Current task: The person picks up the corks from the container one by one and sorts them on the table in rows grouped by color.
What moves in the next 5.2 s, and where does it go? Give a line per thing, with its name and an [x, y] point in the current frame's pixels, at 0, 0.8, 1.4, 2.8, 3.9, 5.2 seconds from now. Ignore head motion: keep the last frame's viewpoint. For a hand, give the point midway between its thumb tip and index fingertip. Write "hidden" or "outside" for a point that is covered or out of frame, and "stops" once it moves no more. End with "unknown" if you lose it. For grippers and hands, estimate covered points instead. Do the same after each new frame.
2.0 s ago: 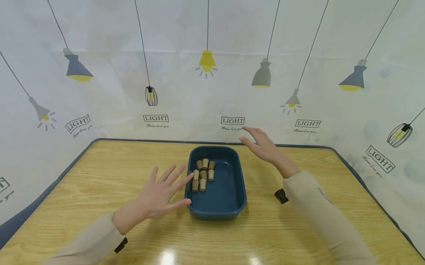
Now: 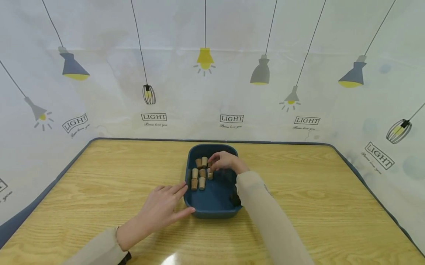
light beige cork: [210, 174] [211, 173] [217, 156] [254, 167] stops
right hand: [210, 165] [212, 171] [218, 156] [252, 165] [255, 164] [238, 140]

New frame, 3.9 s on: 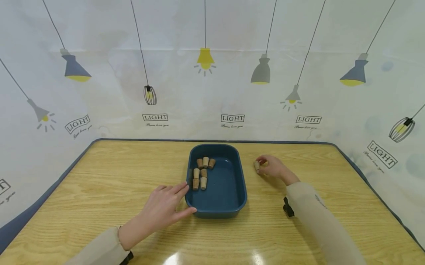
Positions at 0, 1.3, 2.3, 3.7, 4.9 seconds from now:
right hand: [256, 164] [239, 140] [203, 147] [207, 159] [208, 156]

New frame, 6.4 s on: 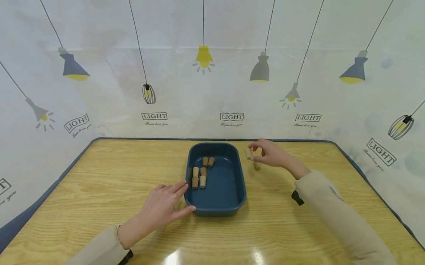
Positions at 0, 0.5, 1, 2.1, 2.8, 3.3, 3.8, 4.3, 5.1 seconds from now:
light beige cork: [249, 153] [261, 162] [270, 165] [267, 163] stops
right hand: [248, 153] [259, 160] [269, 162] [267, 161] [267, 161] [261, 156] [237, 149] [215, 143] [197, 159]

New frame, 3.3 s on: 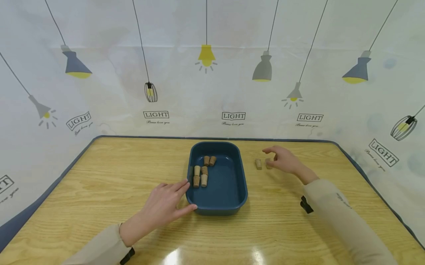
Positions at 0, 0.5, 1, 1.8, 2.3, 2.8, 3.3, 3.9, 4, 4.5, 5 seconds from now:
light beige cork: [197, 170] [197, 170] [197, 170] [197, 170] [197, 170] [197, 170] [197, 171] [198, 171] [198, 170] [200, 157] [209, 151]
right hand: [262, 155] [239, 148] [217, 142] [199, 158] [198, 165] [199, 166] [199, 168] [198, 169] [198, 168] [200, 155] [209, 150]

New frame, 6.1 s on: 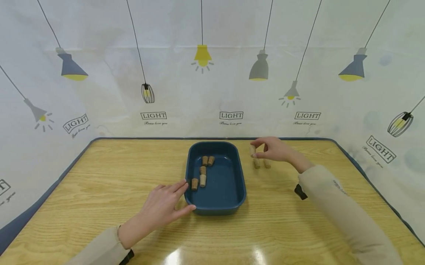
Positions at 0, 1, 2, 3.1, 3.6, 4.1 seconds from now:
light beige cork: [253, 150] [279, 161] [280, 162] hidden hidden hidden
right hand: [250, 149] [277, 156] [277, 158] [258, 156] [230, 155] [208, 157]

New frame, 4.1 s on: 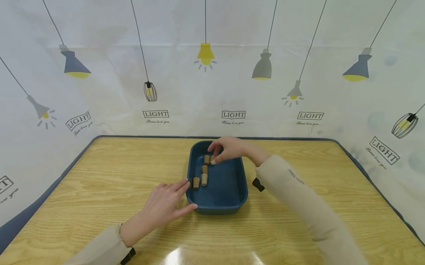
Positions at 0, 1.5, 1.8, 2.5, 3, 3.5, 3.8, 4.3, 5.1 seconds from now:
light beige cork: [205, 179] [204, 180] [203, 181] [202, 178] [205, 163] [224, 150] [237, 151] [261, 153] [292, 163]
right hand: [211, 156] [204, 176] [202, 177] [203, 177] [206, 162] [224, 150] [236, 149] [259, 151] [288, 159]

